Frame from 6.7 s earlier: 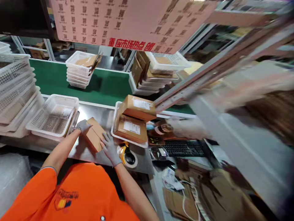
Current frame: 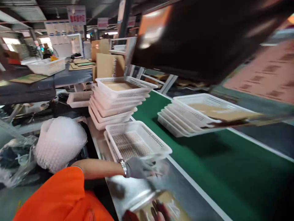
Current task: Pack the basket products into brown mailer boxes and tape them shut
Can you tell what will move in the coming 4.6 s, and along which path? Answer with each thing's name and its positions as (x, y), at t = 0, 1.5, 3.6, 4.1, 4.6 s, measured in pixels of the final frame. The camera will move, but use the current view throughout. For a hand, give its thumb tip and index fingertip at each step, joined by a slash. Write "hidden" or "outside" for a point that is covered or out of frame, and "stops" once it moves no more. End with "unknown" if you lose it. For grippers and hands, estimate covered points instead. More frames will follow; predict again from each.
white shipping label: (156, 170) outside outside outside (175, 218)
left hand: (156, 177)/(158, 182) outside outside outside (166, 219)/(168, 220)

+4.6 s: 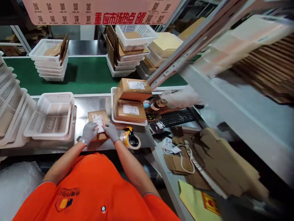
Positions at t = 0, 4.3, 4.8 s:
brown mailer box: (99, 125) (143, 101) (143, 101)
white shipping label: (98, 124) (145, 94) (145, 94)
brown mailer box: hidden (61, 126) (53, 119)
left hand: (98, 129)/(98, 128) (76, 131)/(74, 126) unknown

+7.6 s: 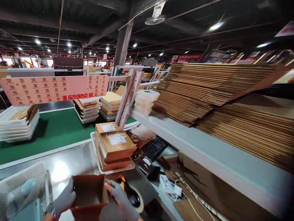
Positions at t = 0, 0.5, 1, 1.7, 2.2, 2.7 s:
brown mailer box: (89, 195) (85, 192) (85, 192) (98, 201) (93, 207) (96, 211)
yellow tape dispenser: (130, 194) (130, 194) (130, 194) (131, 199) (104, 194) (101, 195)
left hand: (78, 194)/(80, 173) (82, 198)/(75, 194) (79, 184)/(74, 180) (92, 192)/(87, 186) (86, 176)/(84, 176) (91, 177)/(91, 186)
right hand: (101, 187)/(102, 183) (92, 180)/(96, 180) (102, 185)/(100, 179) (132, 202)/(131, 186) (108, 188)/(105, 184) (105, 203)/(101, 187)

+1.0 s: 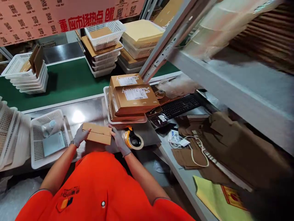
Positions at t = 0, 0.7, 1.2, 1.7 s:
brown mailer box: (97, 134) (107, 140) (103, 144) (105, 146)
yellow tape dispenser: (133, 139) (138, 143) (114, 138) (111, 138)
left hand: (91, 129)/(88, 126) (102, 135)/(99, 130) (98, 125)/(96, 124) (102, 125)/(102, 131)
right hand: (112, 131)/(111, 127) (139, 146)/(141, 135) (117, 135)/(114, 132) (113, 145)/(111, 134)

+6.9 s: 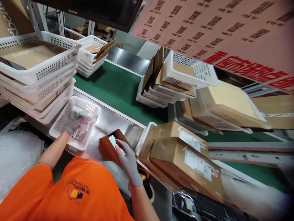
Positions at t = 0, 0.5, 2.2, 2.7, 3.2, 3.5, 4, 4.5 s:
white bottle with light blue cap: (79, 114) (79, 114) (72, 120) (83, 123) (92, 137) (99, 146) (116, 160) (129, 157)
clear bubble wrap pouch: hidden (79, 134) (61, 131) (69, 130) (85, 133) (91, 141) (106, 156) (118, 160)
right hand: (116, 145)/(115, 141) (86, 132)/(86, 131) (72, 123)/(74, 121) (84, 123)/(81, 124) (91, 142)/(91, 133) (101, 153)/(97, 139) (114, 167)/(109, 162) (129, 160)/(127, 158)

